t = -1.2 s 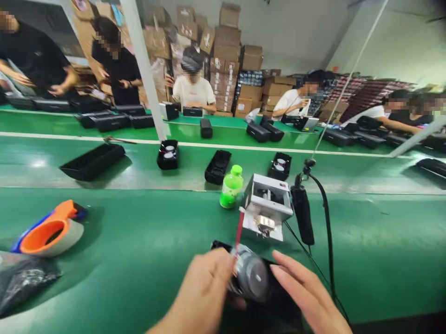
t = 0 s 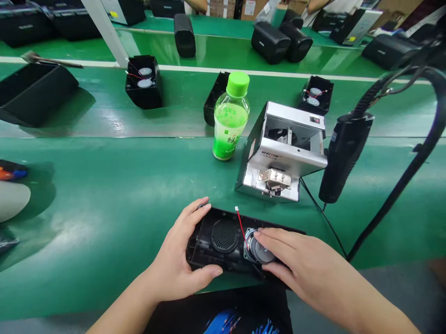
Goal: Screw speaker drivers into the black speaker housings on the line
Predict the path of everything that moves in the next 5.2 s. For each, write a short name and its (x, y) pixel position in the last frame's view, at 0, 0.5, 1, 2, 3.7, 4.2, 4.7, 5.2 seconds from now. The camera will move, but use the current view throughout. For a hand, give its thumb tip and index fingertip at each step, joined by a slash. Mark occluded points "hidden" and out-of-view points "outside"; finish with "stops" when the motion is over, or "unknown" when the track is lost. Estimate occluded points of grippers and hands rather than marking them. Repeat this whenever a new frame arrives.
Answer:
black electric screwdriver: (344, 158) (344, 158) (344, 158) outside outside (430, 223) (421, 234) (410, 245)
black speaker housing: (242, 244) (242, 243) (243, 246) (228, 242) (230, 244) (230, 243) stops
round speaker driver with red wire: (260, 246) (260, 245) (261, 246) (249, 240) stops
left hand: (220, 263)/(209, 207) (221, 263)/(210, 207) (218, 266)/(207, 207) (244, 251)/(249, 233) (251, 257)/(249, 236) stops
right hand: (269, 257)/(256, 240) (270, 258)/(256, 240) (283, 254)/(270, 232) outside/(423, 157) unknown

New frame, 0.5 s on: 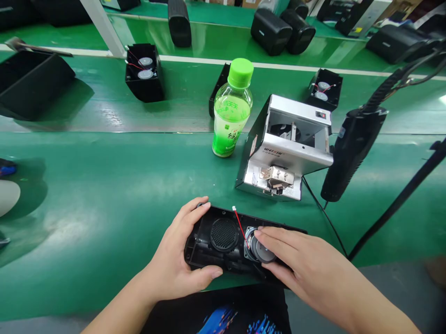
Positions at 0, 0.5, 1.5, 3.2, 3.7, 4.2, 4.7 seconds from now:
black electric screwdriver: (351, 153) (351, 153) outside hidden outside hidden hidden
black speaker housing: (242, 244) (243, 247) (227, 241) (230, 243) (230, 243) stops
round speaker driver with red wire: (260, 245) (261, 247) (248, 240) stops
left hand: (220, 264)/(209, 206) (217, 267)/(206, 207) (243, 251)/(249, 232) (250, 257)/(249, 236) stops
right hand: (271, 258)/(256, 240) (284, 256)/(271, 232) outside/(434, 155) unknown

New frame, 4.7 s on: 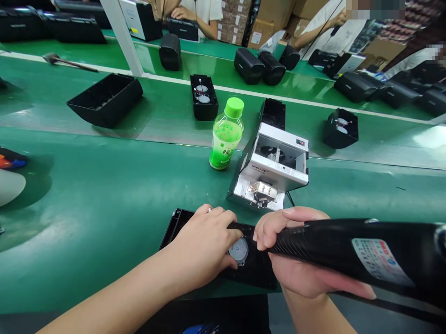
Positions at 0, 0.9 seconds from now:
black electric screwdriver: (348, 249) (430, 215)

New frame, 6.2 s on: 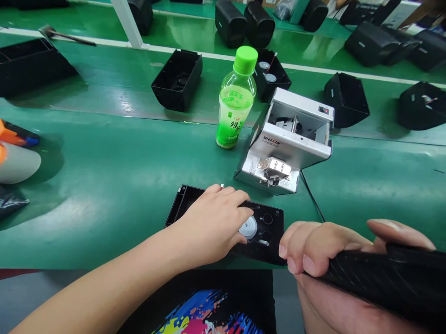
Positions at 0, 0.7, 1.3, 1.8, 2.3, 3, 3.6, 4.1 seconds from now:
black electric screwdriver: (383, 278) (355, 316) (400, 222) outside hidden (303, 185) (295, 197) hidden
left hand: (244, 238)/(247, 221) (244, 240)/(246, 222) (244, 243)/(244, 221) (245, 264)/(237, 229) (242, 260)/(236, 232) (244, 263)/(234, 233) (198, 261)/(186, 180) (192, 239)/(186, 186)
right hand: (416, 268)/(392, 231) (330, 267)/(290, 298) unknown

